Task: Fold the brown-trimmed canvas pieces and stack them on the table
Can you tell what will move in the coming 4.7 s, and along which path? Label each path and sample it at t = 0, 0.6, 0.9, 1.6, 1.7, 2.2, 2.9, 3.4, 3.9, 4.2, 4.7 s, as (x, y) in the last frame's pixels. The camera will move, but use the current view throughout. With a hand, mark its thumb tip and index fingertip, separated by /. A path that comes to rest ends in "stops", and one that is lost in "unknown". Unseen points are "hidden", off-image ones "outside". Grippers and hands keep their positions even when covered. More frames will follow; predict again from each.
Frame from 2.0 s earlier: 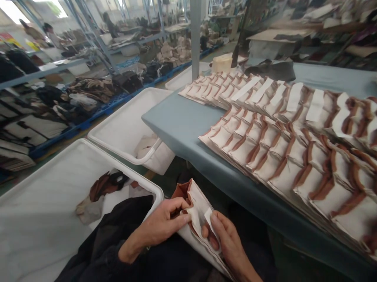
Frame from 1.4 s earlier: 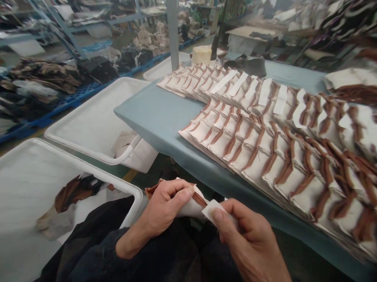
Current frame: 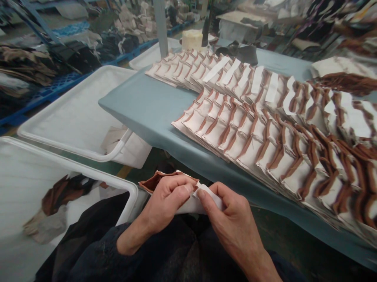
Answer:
brown-trimmed white canvas piece: (184, 197) (186, 200) (186, 201) (185, 199) (184, 199) (184, 195) (196, 212) (205, 224) (221, 239) (209, 227) (205, 220)
white fabric strip: (208, 196) (207, 197) (207, 197) (206, 196) (205, 195) (205, 194) (200, 211) (212, 226) (231, 240) (217, 233) (213, 231)
left hand: (194, 186)/(200, 198) (194, 186)/(186, 205) (195, 186)/(186, 203) (190, 187)/(193, 203) (190, 193)/(197, 199) (188, 193)/(194, 197) (189, 203)/(195, 211) (202, 208)/(207, 219) (210, 213)/(234, 229) (196, 209)/(209, 217) (199, 202)/(211, 214)
right hand: (201, 190)/(207, 210) (200, 195)/(207, 212) (200, 194)/(207, 211) (199, 193)/(206, 207) (199, 192)/(207, 206) (196, 191)/(205, 202) (192, 198)/(200, 205) (206, 201)/(212, 216) (222, 235)/(219, 187) (208, 212)/(230, 218) (212, 209)/(225, 220)

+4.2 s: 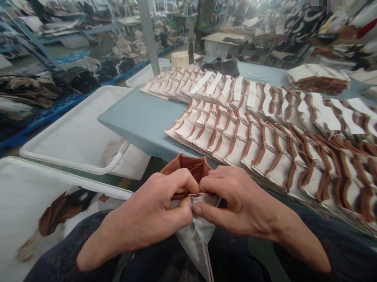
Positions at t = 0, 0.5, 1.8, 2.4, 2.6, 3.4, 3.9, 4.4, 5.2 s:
brown-trimmed white canvas piece: (193, 215) (191, 210) (195, 213) (196, 216) (189, 218) (208, 219) (194, 222) (190, 218) (188, 222)
white fabric strip: (200, 219) (198, 219) (202, 234) (201, 264) (181, 260) hidden hidden hidden hidden
left hand: (183, 201)/(192, 206) (186, 196)/(195, 204) (202, 210)/(181, 215) (190, 234)/(169, 239) (176, 224)/(158, 230) (203, 184)/(212, 191) (196, 195)/(195, 205) (196, 190)/(190, 204) (186, 190)/(179, 201)
right hand: (193, 203)/(212, 208) (198, 201)/(208, 210) (209, 210)/(206, 219) (208, 237)/(219, 226) (206, 207)/(213, 201) (221, 189)/(235, 197) (194, 208)/(210, 198) (193, 195)/(209, 199) (189, 201)/(199, 196)

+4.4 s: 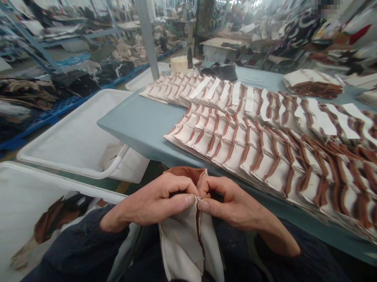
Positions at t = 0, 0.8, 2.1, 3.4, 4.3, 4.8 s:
brown-trimmed white canvas piece: (190, 227) (188, 231) (196, 231) (205, 227) (202, 225) (205, 229)
left hand: (196, 198)/(189, 213) (186, 198)/(179, 209) (196, 200)/(188, 214) (218, 212)/(203, 213) (221, 207)/(195, 208) (181, 211)/(162, 220)
right hand: (193, 204)/(208, 207) (189, 209)/(199, 204) (206, 205)/(214, 216) (221, 205)/(221, 219) (219, 203)/(214, 214) (224, 216)/(231, 210)

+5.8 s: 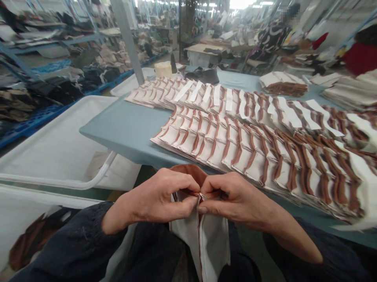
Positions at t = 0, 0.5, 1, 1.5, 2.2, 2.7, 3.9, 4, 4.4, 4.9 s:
brown-trimmed white canvas piece: (200, 225) (194, 220) (191, 219) (195, 221) (193, 226) (193, 218) (195, 215) (193, 215) (191, 215) (189, 218)
left hand: (191, 196)/(196, 204) (190, 193)/(193, 203) (198, 203)/(193, 207) (186, 196)/(185, 202) (186, 192)/(183, 199) (188, 198)/(195, 195) (187, 191)/(188, 197) (184, 195)/(192, 194) (179, 205)/(197, 200) (180, 200)/(191, 196)
right hand: (192, 208)/(209, 207) (195, 200)/(204, 205) (193, 199)/(202, 206) (202, 189)/(200, 201) (196, 197)/(198, 202) (193, 198)/(197, 200) (197, 192)/(195, 199) (196, 194)/(193, 200) (187, 199)/(195, 203) (186, 190)/(198, 207)

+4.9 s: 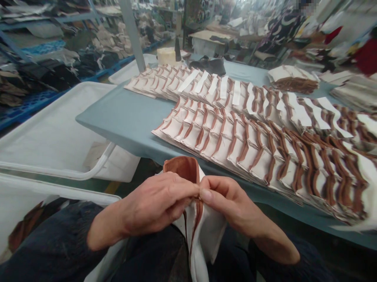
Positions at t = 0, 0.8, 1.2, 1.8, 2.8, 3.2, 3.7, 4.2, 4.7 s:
brown-trimmed white canvas piece: (197, 219) (194, 219) (199, 226) (194, 222) (206, 216) (206, 216) (206, 218) (195, 219) (191, 219)
left hand: (186, 200)/(199, 196) (202, 199)/(189, 199) (193, 212)/(182, 213) (191, 215)/(167, 221) (214, 171)/(206, 184) (212, 176)/(202, 188) (208, 185)/(204, 201) (207, 195)/(202, 202) (187, 188)/(190, 198)
right hand: (195, 190)/(205, 207) (204, 196)/(202, 204) (207, 204)/(212, 213) (212, 202)/(221, 198) (213, 182)/(221, 172) (215, 182)/(217, 179) (213, 191)/(213, 194) (203, 186)/(213, 197) (199, 190)/(205, 196)

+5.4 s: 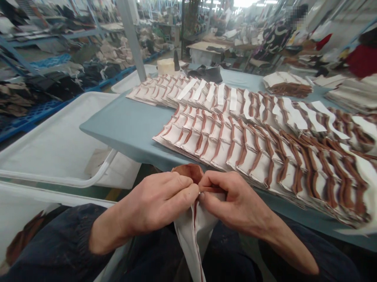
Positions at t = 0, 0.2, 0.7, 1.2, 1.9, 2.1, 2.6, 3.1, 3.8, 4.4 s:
brown-trimmed white canvas piece: (194, 221) (196, 222) (199, 223) (191, 223) (191, 222) (190, 222) (185, 222) (185, 221) (187, 224) (186, 217)
left hand: (194, 197)/(197, 198) (192, 206)/(194, 206) (188, 203)/(200, 200) (203, 190)/(183, 206) (194, 206)/(178, 209) (195, 200)/(176, 205) (195, 199)/(177, 203) (196, 198)/(174, 208) (174, 190)/(152, 205) (182, 196)/(180, 202)
right hand: (203, 196)/(206, 204) (197, 206)/(207, 208) (208, 204)/(209, 213) (206, 199)/(209, 210) (203, 204)/(206, 213) (193, 194)/(206, 208) (195, 188)/(207, 205) (188, 189)/(203, 202) (215, 163)/(207, 191) (196, 187)/(207, 198)

